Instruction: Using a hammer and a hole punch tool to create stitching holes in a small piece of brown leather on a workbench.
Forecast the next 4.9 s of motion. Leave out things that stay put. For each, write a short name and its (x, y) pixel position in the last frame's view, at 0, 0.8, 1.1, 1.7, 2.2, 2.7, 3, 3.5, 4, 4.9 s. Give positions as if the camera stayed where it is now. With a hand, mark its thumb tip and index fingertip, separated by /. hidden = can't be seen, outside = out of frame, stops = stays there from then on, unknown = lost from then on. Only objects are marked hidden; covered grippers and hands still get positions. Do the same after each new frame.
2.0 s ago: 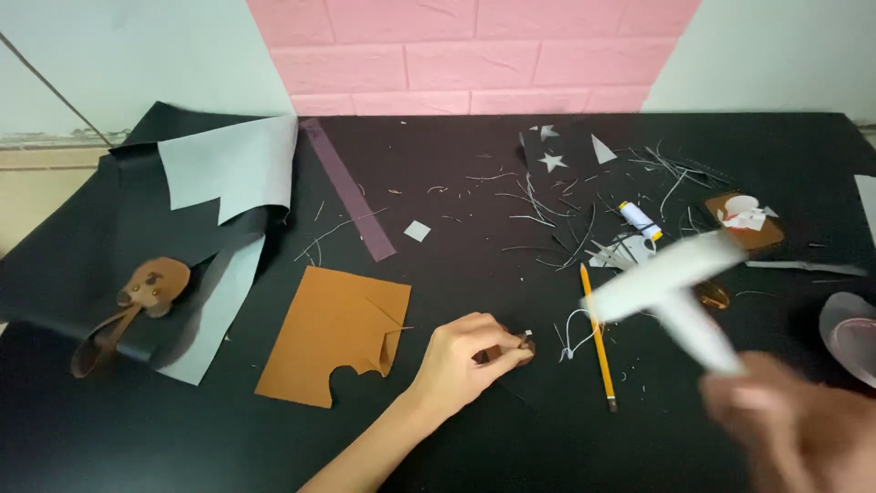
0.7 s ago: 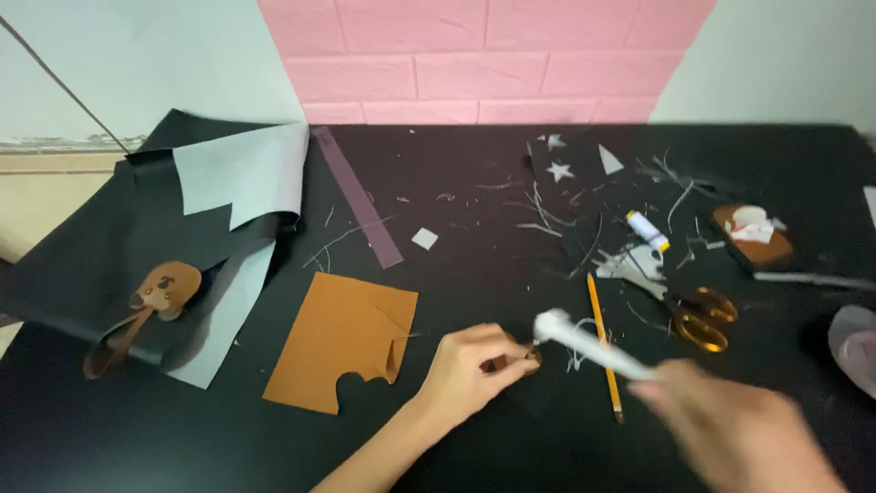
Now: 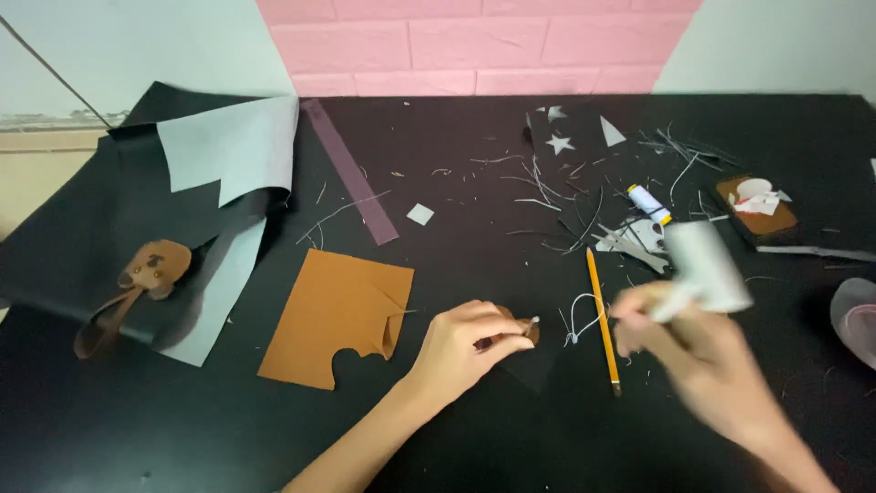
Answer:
small white hammer: (695, 278) (525, 309) (524, 315) (520, 323) (519, 325) (510, 336) (512, 338) (517, 342) (510, 336) (538, 348)
metal pronged hole punch: (532, 326) (533, 297) (537, 298) (527, 304) (527, 305) (518, 312) (525, 312) (531, 314) (523, 312) (546, 319)
left hand: (528, 344)/(525, 337) (500, 367)/(500, 355) (489, 356)/(495, 355) (495, 369)/(502, 351) (496, 366)/(501, 351) (491, 363)/(504, 350) (491, 364)/(503, 351) (492, 366)/(503, 352) (490, 366)/(506, 351) (549, 328)/(548, 319)
right hand: (626, 326)/(612, 317) (523, 335)/(523, 336) (526, 338)/(526, 337) (524, 341)/(520, 336) (522, 343)/(521, 343) (522, 348)/(519, 343) (528, 346)/(523, 344) (531, 350)/(523, 343) (526, 349)/(522, 347) (541, 351)/(532, 347)

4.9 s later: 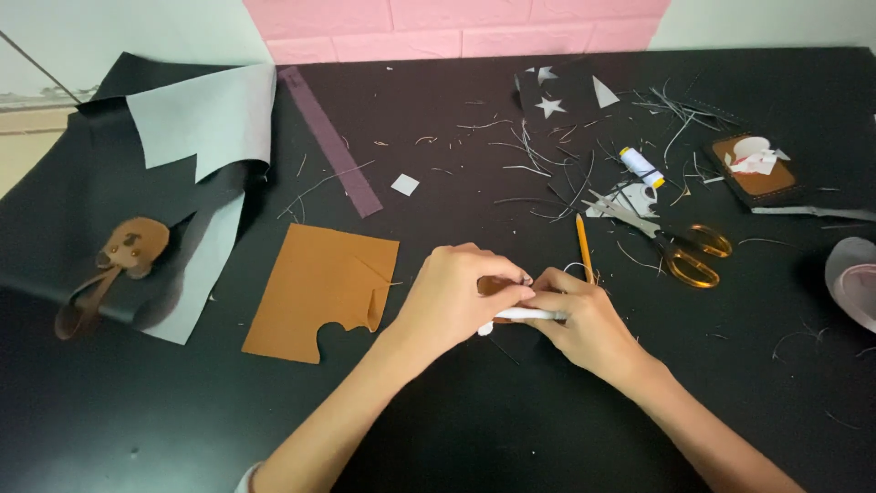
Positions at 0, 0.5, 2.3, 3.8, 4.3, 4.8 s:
small white hammer: (520, 314) (611, 291) (582, 295) (614, 275) (825, 215) (730, 208)
metal pronged hole punch: (527, 283) (523, 291) (527, 298) (527, 300) (533, 293) (536, 319)
small brown leather piece: (495, 289) (495, 289) (495, 289) (495, 289) (495, 289) (496, 313)
left hand: (528, 292)/(528, 283) (526, 306)/(526, 295) (529, 310)/(528, 300) (528, 309)/(528, 298) (529, 313)/(531, 304) (520, 325)/(523, 318)
right hand: (523, 317)/(514, 313) (657, 352)/(626, 322) (699, 363)/(664, 343) (677, 346)/(676, 359) (706, 334)/(706, 343) (700, 306)/(680, 311)

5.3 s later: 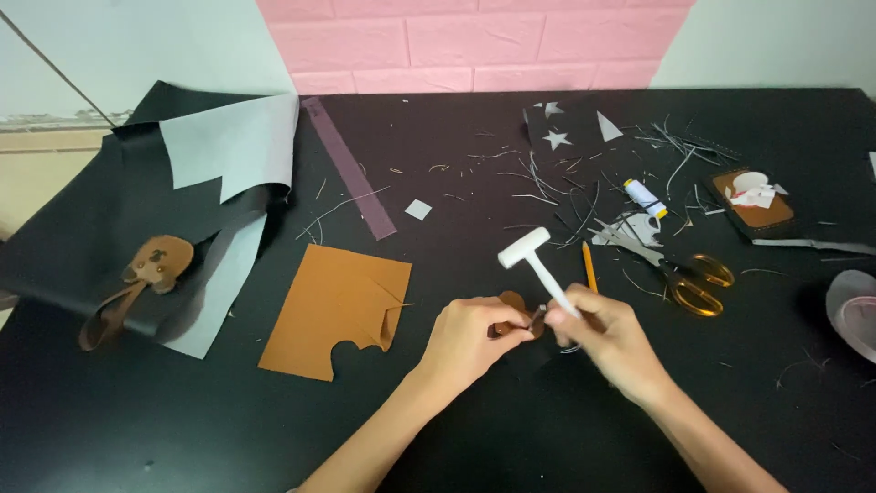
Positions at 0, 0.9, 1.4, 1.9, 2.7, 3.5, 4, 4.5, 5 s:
small white hammer: (542, 271) (579, 251) (519, 253) (516, 251) (532, 293) (527, 300) (523, 303) stops
metal pronged hole punch: (537, 316) (515, 294) (518, 296) (518, 296) (547, 296) (543, 302) stops
left hand: (530, 331)/(532, 326) (504, 336)/(512, 335) (506, 337)/(505, 342) (504, 338)/(505, 341) (497, 345)/(507, 339) (489, 339)/(505, 337) stops
right hand: (554, 315)/(542, 321) (567, 289)/(551, 299) (510, 295)/(523, 292) (515, 291)/(519, 289) (539, 323)/(533, 313) (537, 330)/(534, 321) stops

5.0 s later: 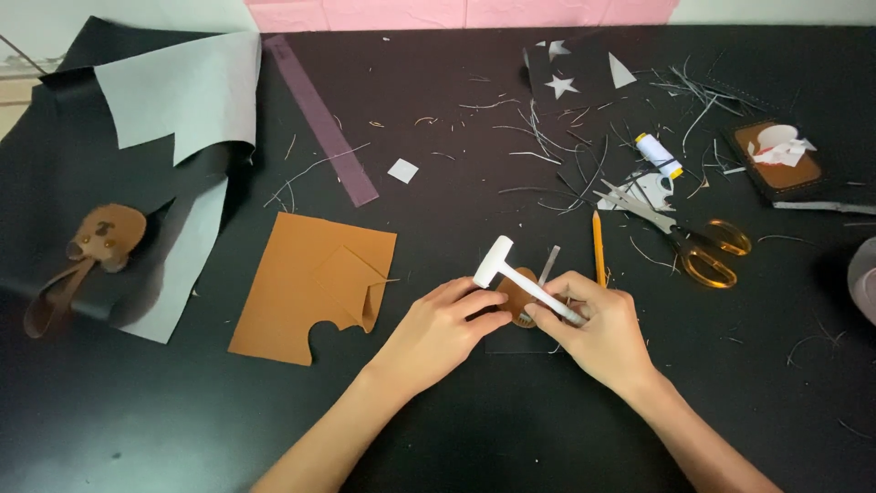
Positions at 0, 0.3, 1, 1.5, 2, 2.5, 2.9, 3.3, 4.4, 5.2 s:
small white hammer: (520, 279) (520, 280) (517, 285) (518, 286) (523, 294) (550, 331) (643, 284) (698, 276) outside (872, 222)
metal pronged hole punch: (542, 279) (542, 280) (541, 278) (542, 278) (543, 283) (552, 286) (552, 291) (552, 292) stops
left hand: (486, 323)/(504, 320) (486, 323)/(504, 320) (485, 322)/(505, 319) (487, 322)/(507, 320) (476, 251)/(485, 238) (555, 293)/(554, 287) (552, 303)/(552, 289) (549, 306)/(552, 292) stops
right hand: (536, 309)/(535, 300) (536, 309)/(534, 300) (541, 310)/(536, 300) (540, 310)/(536, 297) (543, 312)/(536, 301) (567, 353)/(563, 340) (692, 339)/(677, 352) (732, 346)/(716, 334) (778, 346)/(752, 322) (775, 387)/(778, 384)

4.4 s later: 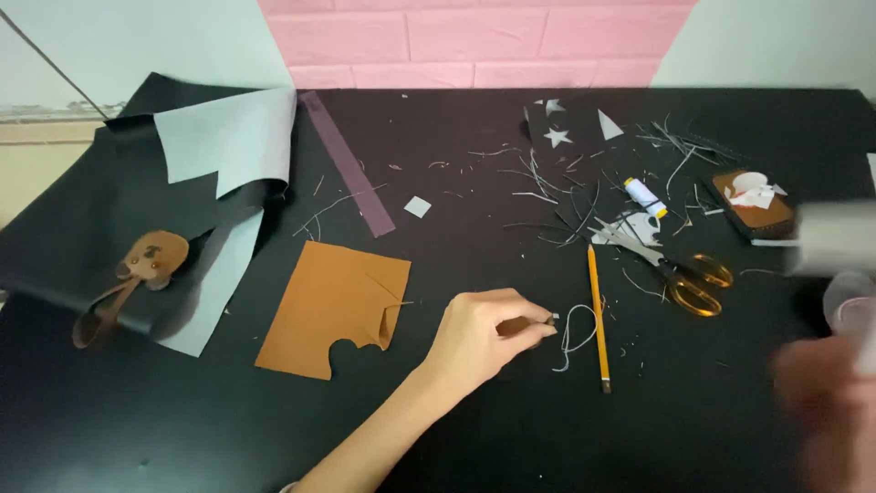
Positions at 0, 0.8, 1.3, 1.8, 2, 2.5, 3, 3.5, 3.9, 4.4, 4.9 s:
small white hammer: (846, 260) (831, 260) (748, 289) (616, 316) (776, 266) (634, 311) (725, 257) (615, 278) stops
left hand: (551, 333)/(553, 321) (548, 329)/(551, 317) (551, 332)/(554, 320) (550, 332)/(552, 321) (548, 331)/(551, 319) (547, 332)/(548, 324) (543, 330)/(544, 320) (538, 325)/(537, 318) (510, 381)/(516, 353) (501, 372)/(510, 350) (487, 356)/(507, 346)
right hand: (760, 372)/(736, 351) (763, 414)/(766, 412) (750, 379)/(747, 386) (764, 406)/(728, 389) (749, 358)/(727, 371) (716, 384)/(709, 367) (688, 310)/(674, 295) (541, 346)/(537, 322) (533, 340)/(525, 334) (537, 335)/(530, 323) (537, 326)/(529, 319)

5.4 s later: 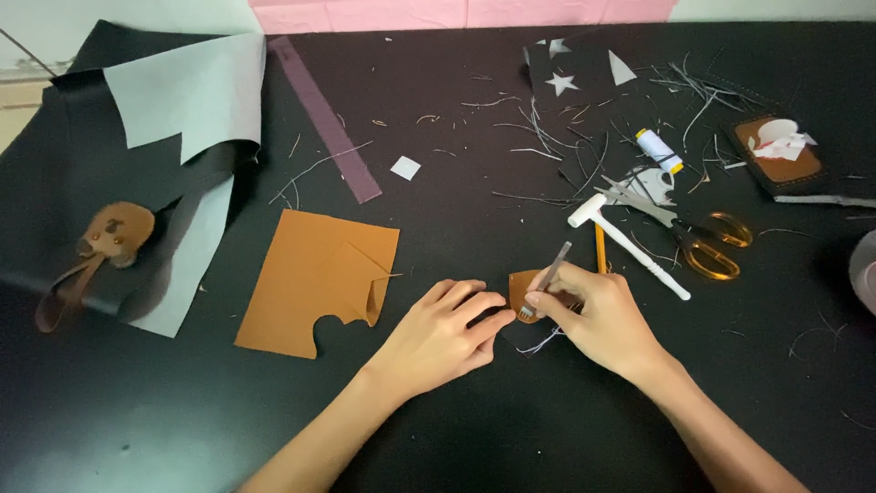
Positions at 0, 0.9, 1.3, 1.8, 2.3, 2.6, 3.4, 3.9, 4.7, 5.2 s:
small white hammer: (626, 242) (626, 242) (626, 242) (626, 242) (634, 238) (638, 232) outside (677, 253) (865, 228) (664, 262)
left hand: (485, 332)/(508, 317) (485, 332)/(508, 317) (487, 331)/(509, 317) (551, 281)/(551, 273) (548, 295)/(551, 288) (544, 296)/(551, 287) stops
right hand: (535, 294)/(529, 292) (530, 301)/(525, 295) (532, 307)/(527, 301) (532, 307)/(525, 298) (671, 279)/(683, 260) (710, 286)/(702, 278) (784, 300)/(757, 297) (760, 344)/(751, 320) (687, 391)/(682, 383) (768, 326)/(774, 347)

